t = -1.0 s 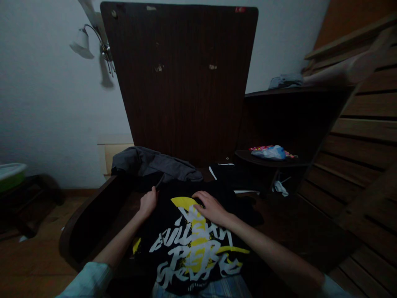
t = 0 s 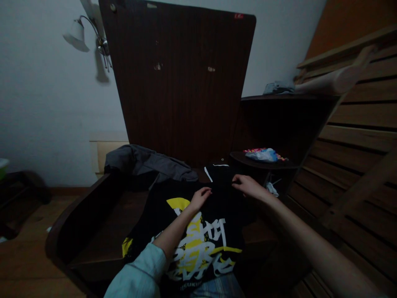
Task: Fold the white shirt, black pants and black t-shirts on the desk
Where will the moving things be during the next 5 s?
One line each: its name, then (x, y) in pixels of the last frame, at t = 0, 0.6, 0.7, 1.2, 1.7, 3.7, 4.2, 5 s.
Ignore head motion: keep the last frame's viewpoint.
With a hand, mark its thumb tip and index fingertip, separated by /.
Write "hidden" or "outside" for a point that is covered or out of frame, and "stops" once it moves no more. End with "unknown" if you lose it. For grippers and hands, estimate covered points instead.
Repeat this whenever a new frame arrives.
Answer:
black t-shirt with white and yellow print: (195, 236) (195, 236) (196, 235) (195, 237) (193, 236) (186, 239) (188, 221) (190, 218)
left hand: (211, 190)/(212, 189) (209, 195)/(210, 188) (209, 195)/(210, 188) (206, 197)/(209, 188) (206, 198)/(210, 188) (160, 198)/(162, 193) (161, 170)/(160, 166) (159, 195)/(158, 185)
right hand: (229, 187)/(230, 186) (238, 237)/(233, 226) (238, 237)/(233, 234) (235, 229)/(233, 232) (208, 229)/(207, 221) (209, 195)/(205, 191) (211, 166)/(209, 162) (208, 192)/(205, 189)

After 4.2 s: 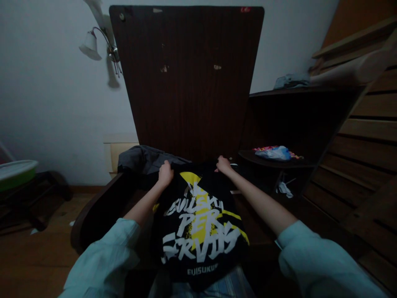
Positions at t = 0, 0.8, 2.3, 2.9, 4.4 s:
left hand: (170, 170)/(168, 165) (168, 193)/(167, 183) (149, 223)/(147, 217) (148, 228)/(147, 220) (141, 238)/(142, 223)
right hand: (219, 164)/(217, 161) (216, 191)/(214, 188) (252, 221)/(253, 218) (257, 223)/(257, 218) (269, 231)/(261, 214)

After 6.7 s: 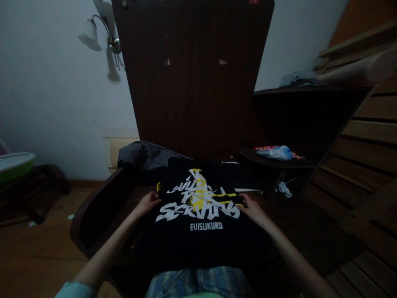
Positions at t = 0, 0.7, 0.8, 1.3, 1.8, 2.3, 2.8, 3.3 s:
black t-shirt with white and yellow print: (200, 211) (199, 222) (199, 223) (195, 220) (196, 221) (196, 222) (197, 221) (202, 222)
left hand: (162, 200)/(157, 199) (166, 185)/(162, 189) (166, 187)/(163, 189) (165, 191)/(164, 188) (165, 190)/(164, 189) (165, 191)/(163, 188) (166, 184)/(166, 180) (196, 206)/(193, 190)
right hand: (238, 205)/(237, 198) (197, 193)/(197, 192) (187, 191)/(187, 193) (185, 166)/(182, 163) (173, 185)/(173, 180) (183, 186)/(178, 183) (185, 182)/(182, 180) (192, 176)/(191, 175)

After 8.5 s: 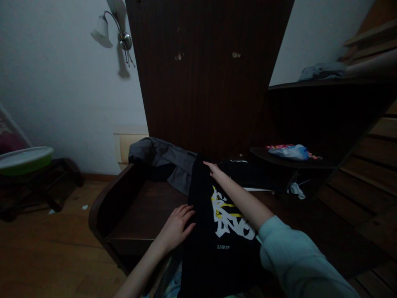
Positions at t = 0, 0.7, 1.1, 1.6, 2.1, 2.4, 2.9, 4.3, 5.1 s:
black t-shirt with white and yellow print: (217, 222) (216, 221) (219, 224) (220, 224) (220, 224) (220, 224) (219, 224) (223, 224) (225, 224)
left hand: (193, 224)/(197, 215) (186, 219)/(188, 218) (187, 237)/(184, 235) (185, 232)/(182, 238) (186, 242)/(185, 236) (181, 242)/(180, 242) (184, 248)/(192, 225) (215, 238)/(220, 218) (226, 257)/(223, 217)
right hand: (202, 164)/(202, 164) (209, 179)/(210, 180) (213, 237)/(216, 239) (217, 236)/(220, 240) (217, 239)/(221, 236) (219, 238)/(219, 237) (218, 245)/(211, 231) (260, 223)/(262, 221) (267, 221)/(267, 228)

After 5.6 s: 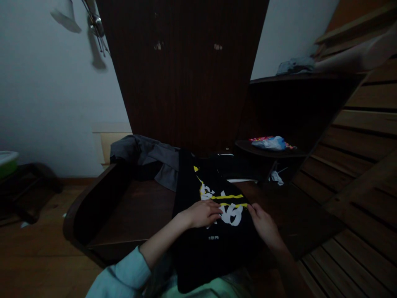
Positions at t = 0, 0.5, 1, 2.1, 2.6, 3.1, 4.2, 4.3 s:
black t-shirt with white and yellow print: (212, 219) (213, 217) (211, 218) (206, 218) (203, 218) stops
left hand: (220, 217)/(224, 213) (218, 210)/(231, 213) (225, 218)/(234, 216) (210, 181)/(206, 185) (205, 180)/(204, 182) (202, 181)/(201, 181) (200, 181)/(200, 177) (199, 180)/(199, 175)
right hand: (249, 206)/(248, 213) (247, 210)/(248, 212) (237, 213)/(237, 210) (217, 225)/(219, 229) (216, 234)/(212, 233) (216, 237)/(214, 240) (215, 248)/(211, 251) (215, 248)/(211, 251)

